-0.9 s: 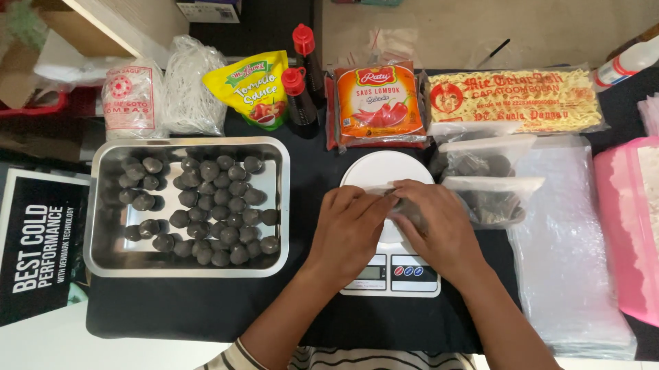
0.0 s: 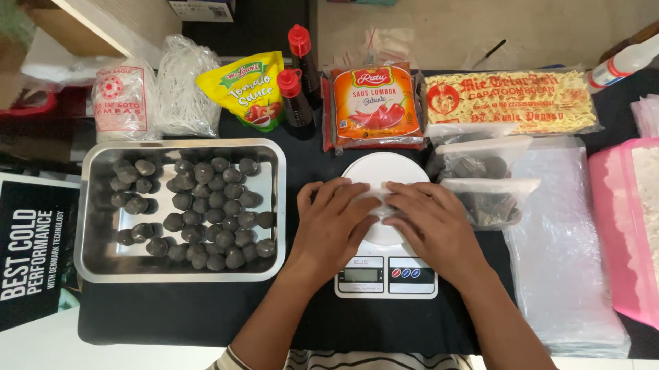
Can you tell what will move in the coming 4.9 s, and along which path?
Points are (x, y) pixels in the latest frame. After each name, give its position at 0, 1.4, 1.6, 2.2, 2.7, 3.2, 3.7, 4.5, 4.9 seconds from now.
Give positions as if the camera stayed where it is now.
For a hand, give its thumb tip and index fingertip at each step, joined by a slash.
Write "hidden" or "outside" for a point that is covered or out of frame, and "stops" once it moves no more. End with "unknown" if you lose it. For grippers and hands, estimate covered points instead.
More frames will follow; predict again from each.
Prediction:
small clear plastic bag: (382, 202) (377, 209) (371, 209) (370, 209) (371, 208) (369, 205) (374, 207) stops
dark round meatball: (249, 198) (249, 198) (249, 198) (265, 179) (290, 180) (326, 192) (353, 198) hidden hidden
left hand: (377, 215)/(380, 201) (371, 217)/(374, 216) (317, 192)/(316, 181) (274, 186)/(259, 168) (299, 193)/(268, 176) (327, 203)/(330, 188) (363, 207)/(368, 197) (362, 220)/(360, 206) (364, 224)/(366, 220)
right hand: (386, 215)/(382, 197) (390, 214)/(385, 211) (395, 212)/(388, 210) (396, 211)/(386, 208) (393, 214)/(383, 209) (393, 215)/(377, 211) (389, 215)/(379, 209) (393, 214)/(388, 209) (394, 213)/(392, 205)

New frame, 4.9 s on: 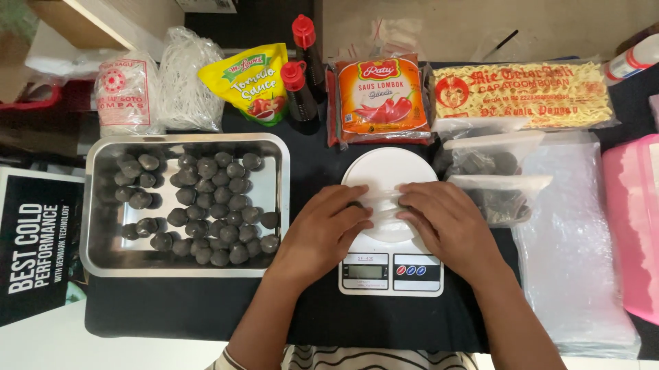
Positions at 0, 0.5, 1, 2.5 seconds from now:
dark round meatball: (252, 161) (252, 161) (252, 161) (274, 168)
left hand: (370, 219)/(372, 216) (366, 212)/(367, 200) (360, 213)/(361, 213) (281, 183)/(261, 162)

